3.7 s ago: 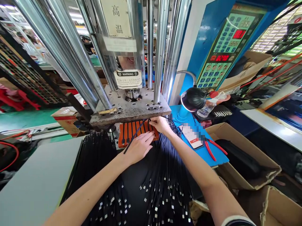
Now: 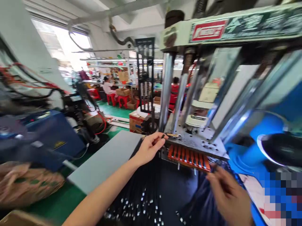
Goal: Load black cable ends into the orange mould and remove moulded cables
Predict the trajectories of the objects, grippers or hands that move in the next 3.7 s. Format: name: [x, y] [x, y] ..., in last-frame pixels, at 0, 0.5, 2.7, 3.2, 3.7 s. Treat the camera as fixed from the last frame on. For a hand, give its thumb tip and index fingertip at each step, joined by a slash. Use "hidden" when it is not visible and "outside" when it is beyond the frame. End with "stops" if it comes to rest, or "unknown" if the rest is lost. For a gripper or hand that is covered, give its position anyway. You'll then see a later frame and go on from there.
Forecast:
pair of flat black cables: [164, 137] [188, 154] [154, 168] [155, 168] [153, 163]
left hand: [167, 140]/[168, 140] [196, 143]/[194, 144] [137, 144]/[136, 143] [138, 146]/[136, 144] [147, 141]/[148, 140]
right hand: [207, 176]/[205, 171] [189, 159]/[185, 163] unknown

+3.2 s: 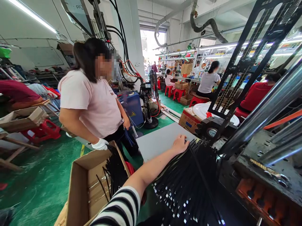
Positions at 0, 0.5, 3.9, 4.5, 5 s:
bunch of moulded black cables: [269, 206] [269, 206] [169, 134] [179, 142] [179, 142]
pair of flat black cables: [203, 176] [224, 176] [219, 171] [248, 164] [298, 188]
left hand: [190, 142]/[187, 139] [207, 144]/[206, 143] [169, 137]/[164, 135] [204, 150]/[203, 149] [251, 191]/[257, 195]

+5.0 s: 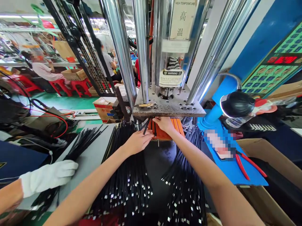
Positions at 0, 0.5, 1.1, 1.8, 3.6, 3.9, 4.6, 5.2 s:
pair of flat black cables: [147, 126] [153, 128] stops
pair of flat black cables: hidden hidden hidden [161, 151] [161, 128] stops
left hand: [150, 138]/[154, 137] [155, 127]/[156, 121] [143, 127]/[140, 126] [150, 131]/[151, 134] unknown
right hand: [154, 119]/[153, 120] [157, 119]/[156, 119] [189, 138]/[193, 142] [158, 145]/[156, 150] [162, 123]/[163, 125] [170, 124]/[171, 123] [187, 144]/[190, 148] [167, 153]/[164, 156]

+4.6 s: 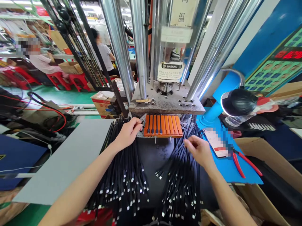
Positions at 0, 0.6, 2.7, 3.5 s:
pair of flat black cables: hidden [168, 140] [168, 125] [168, 125]
left hand: [141, 124]/[141, 127] [183, 125]/[177, 129] [153, 114]/[151, 112] [143, 129]/[144, 129]
right hand: [184, 142]/[187, 146] [163, 151]/[159, 154] [178, 122]/[180, 125] [175, 138]/[175, 143]

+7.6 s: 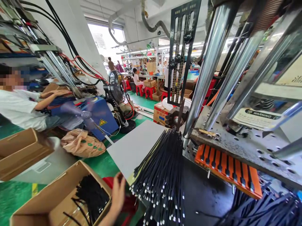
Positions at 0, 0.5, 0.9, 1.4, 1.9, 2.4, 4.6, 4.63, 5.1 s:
pair of flat black cables: hidden hidden hidden outside [223, 210] [220, 168] hidden hidden [186, 162]
left hand: [123, 177]/[123, 173] [191, 199]/[190, 191] [172, 202]/[169, 195] [176, 135]/[170, 132] [174, 123]/[168, 127] [235, 158]/[224, 157] unknown

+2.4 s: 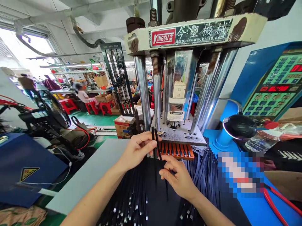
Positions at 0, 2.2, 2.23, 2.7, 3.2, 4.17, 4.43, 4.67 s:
pair of flat black cables: [158, 154] hidden hidden [147, 163] stops
right hand: [160, 171]/[157, 162] [230, 176]/[224, 172] [230, 176]/[224, 172] [223, 173]/[218, 171] [220, 175]/[215, 173] [192, 148]/[190, 148] [181, 133]/[182, 131] [181, 124]/[183, 121]

